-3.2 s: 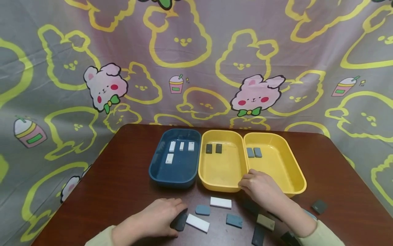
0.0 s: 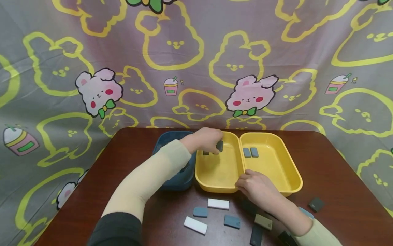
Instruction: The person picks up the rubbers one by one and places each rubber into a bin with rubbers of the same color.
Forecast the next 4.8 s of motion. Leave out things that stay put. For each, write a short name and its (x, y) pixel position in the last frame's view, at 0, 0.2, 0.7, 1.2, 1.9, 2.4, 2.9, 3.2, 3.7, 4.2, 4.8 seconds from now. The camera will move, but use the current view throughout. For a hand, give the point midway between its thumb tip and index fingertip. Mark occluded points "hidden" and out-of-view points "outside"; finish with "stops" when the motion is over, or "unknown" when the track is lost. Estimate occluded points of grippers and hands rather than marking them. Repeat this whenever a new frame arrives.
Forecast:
black rounded rubber: (220, 146) (223, 146) (227, 148) (228, 149) (227, 149) stops
left hand: (218, 149) (221, 148) (225, 148) (224, 148) (224, 149) (219, 143) (200, 154) (195, 191) (195, 229) (198, 230) (191, 229)

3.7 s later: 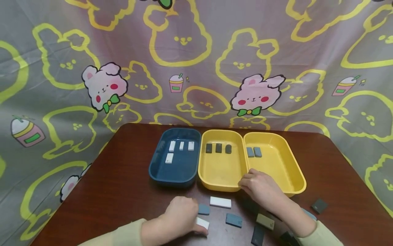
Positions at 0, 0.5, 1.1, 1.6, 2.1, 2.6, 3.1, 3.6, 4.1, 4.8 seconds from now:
long white rubber: (201, 223) (201, 222) (193, 223) (188, 219) (184, 201) (176, 157) (178, 153) (179, 159) stops
left hand: (198, 226) (201, 228) (193, 226) (189, 223) (188, 203) (177, 160) (180, 154) (181, 159) stops

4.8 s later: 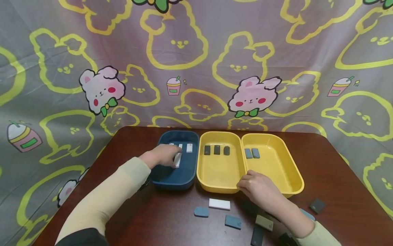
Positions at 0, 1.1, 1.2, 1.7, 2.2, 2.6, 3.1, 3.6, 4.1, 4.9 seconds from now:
blue rounded rubber: (201, 212) (201, 212) (201, 212) (204, 212) (206, 212) (207, 211) (203, 211) (200, 211) (198, 210) (211, 175)
left hand: (180, 160) (192, 196) (194, 202) (203, 212) (205, 213) (206, 212) (204, 210) (200, 213) (199, 214) (214, 177)

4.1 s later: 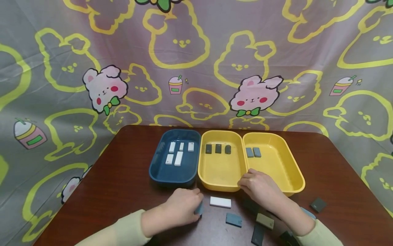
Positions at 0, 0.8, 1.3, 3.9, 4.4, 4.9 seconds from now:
blue rounded rubber: (199, 208) (212, 173) (232, 153) hidden hidden hidden
left hand: (200, 211) (215, 176) (235, 154) unknown
right hand: (239, 188) (269, 170) (299, 165) (295, 173) stops

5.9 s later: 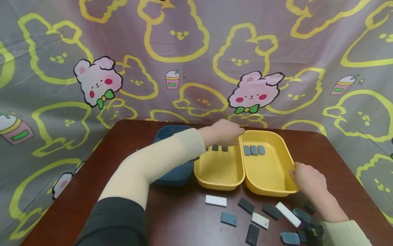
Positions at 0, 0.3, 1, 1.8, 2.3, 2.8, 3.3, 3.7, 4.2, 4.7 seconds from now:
long white rubber: (216, 200) (216, 200) (216, 200) (225, 202) (224, 203) (213, 211) (203, 205) (193, 195) (176, 160) (178, 151)
left hand: (239, 141) (229, 148) (220, 205) (220, 209) (217, 210) (216, 210) (207, 204) (196, 195) (177, 163) (180, 151)
right hand: (294, 174) (294, 175) (294, 174) (294, 175) (294, 175) (295, 175) (293, 166) (263, 158) (204, 176) (185, 179)

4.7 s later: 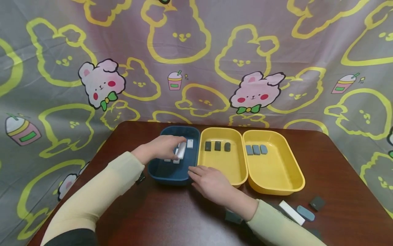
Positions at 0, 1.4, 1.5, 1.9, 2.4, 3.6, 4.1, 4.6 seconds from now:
long white rubber: (182, 150) (188, 156) stops
blue rectangular rubber: (233, 217) (233, 217) (233, 217) (233, 217) (233, 217) hidden (243, 208) (263, 178)
left hand: (183, 151) (188, 159) (188, 159) (189, 155) (190, 154) (212, 175) (217, 180) (234, 182)
right hand: (189, 179) (190, 179) (190, 180) (192, 180) (226, 179) (227, 217) (241, 210) (261, 182)

